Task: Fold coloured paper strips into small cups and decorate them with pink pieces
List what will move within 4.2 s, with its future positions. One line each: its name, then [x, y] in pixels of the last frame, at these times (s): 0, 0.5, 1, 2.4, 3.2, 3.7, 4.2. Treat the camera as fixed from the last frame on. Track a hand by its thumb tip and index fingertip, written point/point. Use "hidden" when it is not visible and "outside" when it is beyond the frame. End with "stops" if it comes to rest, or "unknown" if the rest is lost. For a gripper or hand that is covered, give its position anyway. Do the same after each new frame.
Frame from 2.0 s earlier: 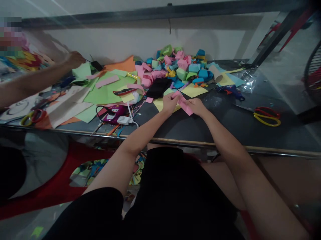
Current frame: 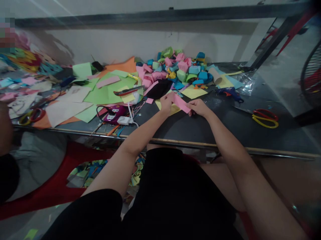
pink paper strip: [180, 103] [187, 98] [186, 98] [190, 106] stops
left hand: [174, 90]/[175, 94] [189, 106]/[185, 93] [184, 101]/[184, 90] [184, 110]/[185, 109] [183, 115]/[186, 107] [184, 112]/[181, 113] [182, 109]/[184, 111]
right hand: [183, 102]/[188, 109] [191, 94]/[194, 102] [193, 95]/[196, 107] [190, 100]/[198, 106] [187, 114]/[188, 106] [190, 110]/[188, 109] [191, 110]/[188, 111]

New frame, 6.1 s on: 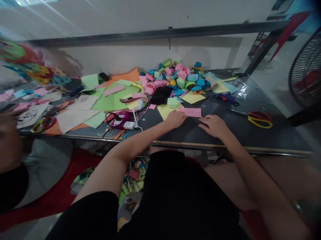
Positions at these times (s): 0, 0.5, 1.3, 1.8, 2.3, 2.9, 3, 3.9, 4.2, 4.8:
pink paper strip: [190, 112] [193, 124] [188, 120] [192, 118] [190, 116] stops
left hand: [186, 116]/[182, 117] [185, 120]/[191, 124] [187, 116]/[189, 119] [184, 122]/[187, 117] [184, 117]/[185, 119] [181, 116]/[181, 117] [180, 116]/[181, 117] [187, 126]/[184, 116] [182, 119]/[183, 118] [183, 113]/[180, 117]
right hand: [200, 124]/[199, 119] [200, 124]/[194, 123] [190, 123]/[188, 121] [190, 122]/[189, 117] [193, 115]/[194, 117] [194, 115]/[196, 116] [194, 115]/[196, 116] [190, 122]/[185, 115] [195, 117]/[194, 118] [192, 114]/[190, 115]

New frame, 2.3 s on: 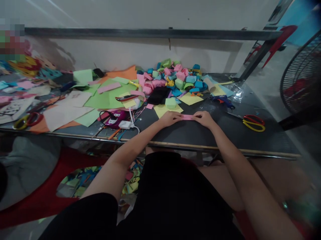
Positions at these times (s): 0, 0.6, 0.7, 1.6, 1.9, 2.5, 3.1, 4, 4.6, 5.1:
left hand: [182, 118]/[183, 120] [178, 117]/[179, 118] [178, 116]/[179, 118] [185, 127]/[182, 117] [180, 119]/[180, 119] [181, 114]/[178, 117] [184, 124]/[183, 115] [184, 114]/[182, 114] [183, 111]/[182, 113] [182, 112]/[183, 109]
right hand: [191, 117]/[191, 119] [191, 116]/[193, 117] [192, 116]/[193, 118] [187, 123]/[183, 116] [192, 118]/[191, 120] [189, 115]/[187, 116] [185, 118]/[180, 113] [188, 113]/[187, 113] [190, 111]/[187, 112] [187, 114]/[184, 114]

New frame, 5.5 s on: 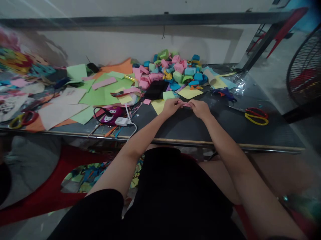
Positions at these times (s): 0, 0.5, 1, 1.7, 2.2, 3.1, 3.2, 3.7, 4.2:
pink paper strip: [185, 104] [184, 105] [189, 112] [184, 107] [179, 99] [175, 97] [175, 97] [180, 99] [180, 96]
left hand: [183, 102]/[183, 105] [182, 100]/[179, 107] [184, 104]/[181, 108] [177, 96]/[179, 99] [181, 99]/[179, 104] [176, 94]/[175, 99] [175, 94]/[175, 99] [182, 96]/[179, 102] [183, 100]/[181, 103]
right hand: [188, 103]/[187, 106] [185, 106]/[188, 110] [182, 108]/[184, 110] [177, 107]/[180, 109] [178, 107]/[180, 109] [179, 100]/[181, 104] [180, 101]/[180, 102] [183, 103]/[181, 99] [181, 101]/[182, 103]

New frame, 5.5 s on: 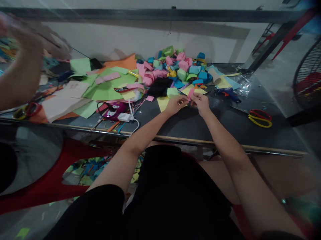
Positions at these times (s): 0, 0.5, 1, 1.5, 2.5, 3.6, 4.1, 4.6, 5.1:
left hand: [188, 102]/[188, 102] [187, 98]/[182, 101] [188, 99]/[186, 103] [187, 99]/[184, 105] [186, 100]/[183, 106] [182, 99]/[183, 93] [178, 98]/[181, 91] [180, 95]/[183, 92] [181, 95]/[181, 91]
right hand: [189, 94]/[189, 94] [186, 93]/[187, 94] [187, 94]/[187, 95] [186, 93]/[188, 96] [187, 96]/[189, 98] [188, 95]/[188, 95] [186, 96]/[188, 101] [193, 94]/[194, 98] [191, 96]/[193, 99]

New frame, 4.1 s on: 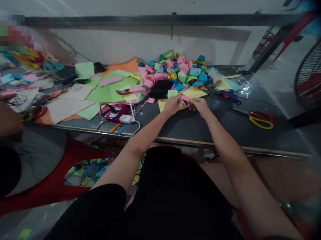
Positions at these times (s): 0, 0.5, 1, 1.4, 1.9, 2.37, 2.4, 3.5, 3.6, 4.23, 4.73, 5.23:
pink paper strip: [187, 99] [189, 96] [188, 97] [191, 98] [188, 98] [183, 100] [182, 96] [185, 103] [184, 102] [184, 105] stops
left hand: [179, 100]/[182, 93] [181, 97]/[184, 94] [181, 97]/[182, 93] [184, 99]/[183, 101] [181, 99]/[180, 101] [181, 95]/[182, 98] [181, 95]/[182, 96] [180, 100]/[186, 96] [180, 99]/[186, 96] [185, 96]/[185, 102] [185, 95]/[186, 100] [186, 95]/[185, 103]
right hand: [186, 98]/[188, 103] [193, 96]/[194, 100] [191, 98]/[194, 101] [196, 94]/[198, 99] [191, 96]/[193, 101] [187, 98]/[188, 103] [187, 98]/[188, 102] [184, 100]/[186, 105] [183, 102]/[185, 105] [182, 105]/[183, 107] stops

